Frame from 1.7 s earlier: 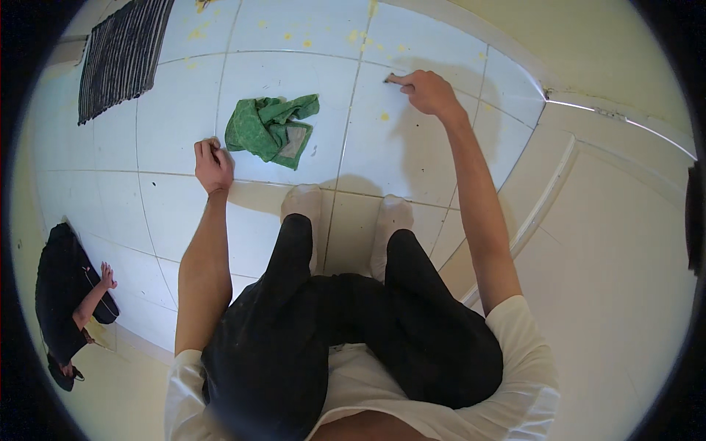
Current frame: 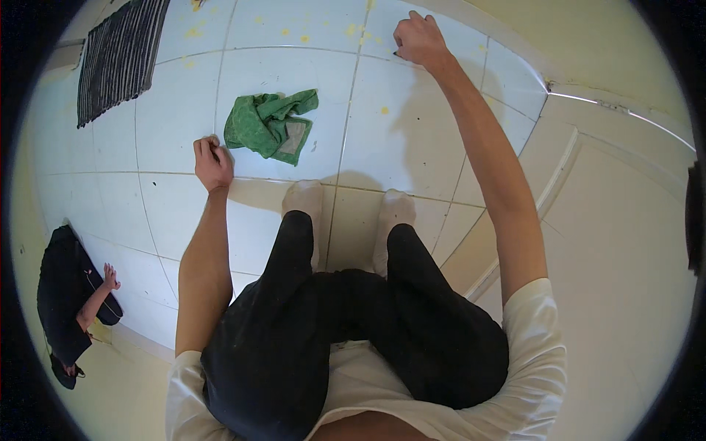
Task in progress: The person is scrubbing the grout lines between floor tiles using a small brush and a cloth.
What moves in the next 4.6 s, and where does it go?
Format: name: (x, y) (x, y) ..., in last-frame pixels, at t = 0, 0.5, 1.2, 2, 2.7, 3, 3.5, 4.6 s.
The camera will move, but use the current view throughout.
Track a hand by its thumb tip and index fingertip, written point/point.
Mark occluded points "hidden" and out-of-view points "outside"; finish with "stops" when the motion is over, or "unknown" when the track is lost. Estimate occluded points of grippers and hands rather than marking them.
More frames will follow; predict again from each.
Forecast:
small dark-handled scraper: (399, 52) (390, 44) (389, 48) (390, 38) (393, 46) (394, 42) (392, 46) (413, 40)
right hand: (407, 47)/(405, 47) (399, 39)/(396, 34) (395, 36)/(394, 31) (396, 31)/(394, 29) (400, 32)/(396, 31) (401, 33)/(397, 33) (397, 32)/(395, 31) (414, 42)/(423, 33)

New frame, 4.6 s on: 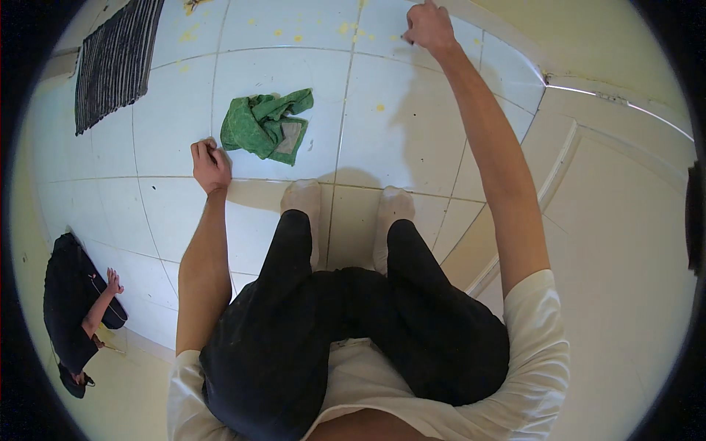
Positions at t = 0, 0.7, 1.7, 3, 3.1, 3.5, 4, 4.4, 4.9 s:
right hand: (409, 38)/(418, 29) (416, 26)/(423, 18) (395, 24)/(402, 14) (403, 37)/(408, 28) (398, 29)/(401, 20) (401, 31)/(403, 23) (404, 36)/(411, 28) (406, 35)/(411, 29) (399, 28)/(403, 21)

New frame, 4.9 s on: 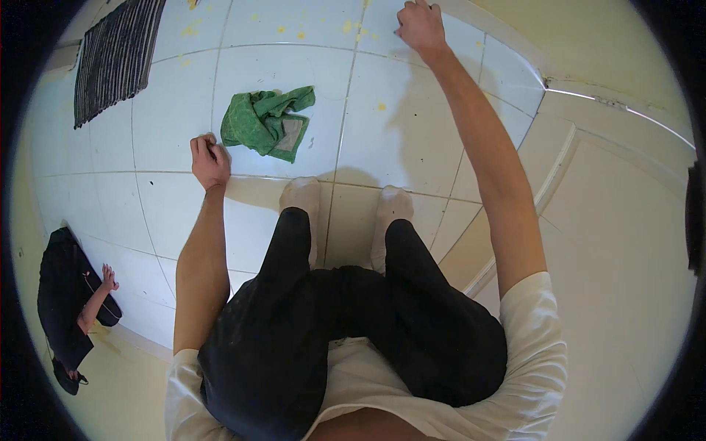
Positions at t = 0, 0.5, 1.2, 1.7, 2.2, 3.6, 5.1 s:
small dark-handled scraper: (399, 31) (405, 42) (407, 32) (406, 30) (401, 38) (395, 43) (382, 66)
right hand: (400, 29)/(405, 22) (403, 39)/(405, 29) (404, 33)/(415, 29) (408, 33)/(415, 28) (401, 38)/(409, 33) (388, 43)/(398, 39) (381, 72)/(387, 61)

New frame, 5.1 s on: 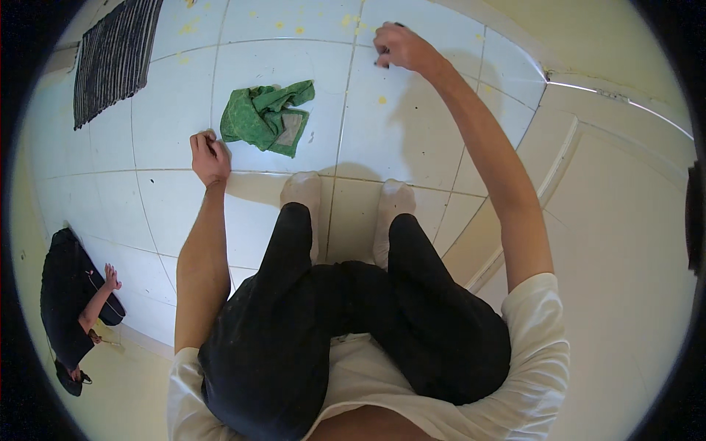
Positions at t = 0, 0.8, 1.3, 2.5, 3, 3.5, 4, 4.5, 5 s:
small dark-handled scraper: (383, 60) (383, 77) (384, 60) (377, 66) (379, 57) (372, 54) (366, 68) (361, 50) (371, 53)
right hand: (382, 65)/(388, 55) (383, 78)/(385, 68) (383, 73)/(384, 64) (376, 75)/(379, 67) (375, 67)/(380, 58) (365, 64)/(372, 54) (360, 60)/(365, 52) (359, 58)/(360, 51) (360, 63)/(365, 56)

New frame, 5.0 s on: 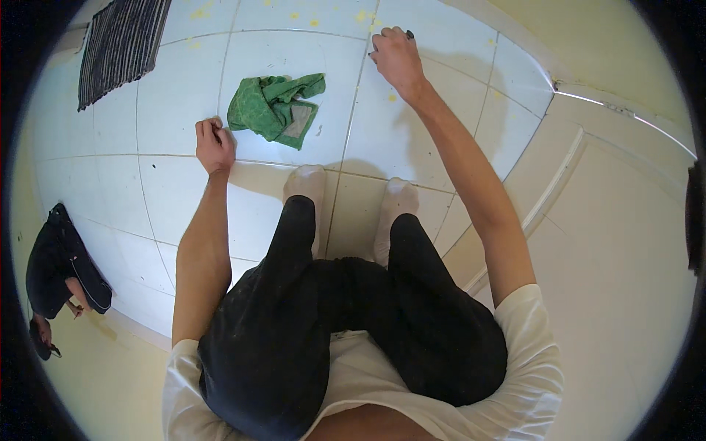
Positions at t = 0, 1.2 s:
small dark-handled scraper: (383, 51) (368, 74)

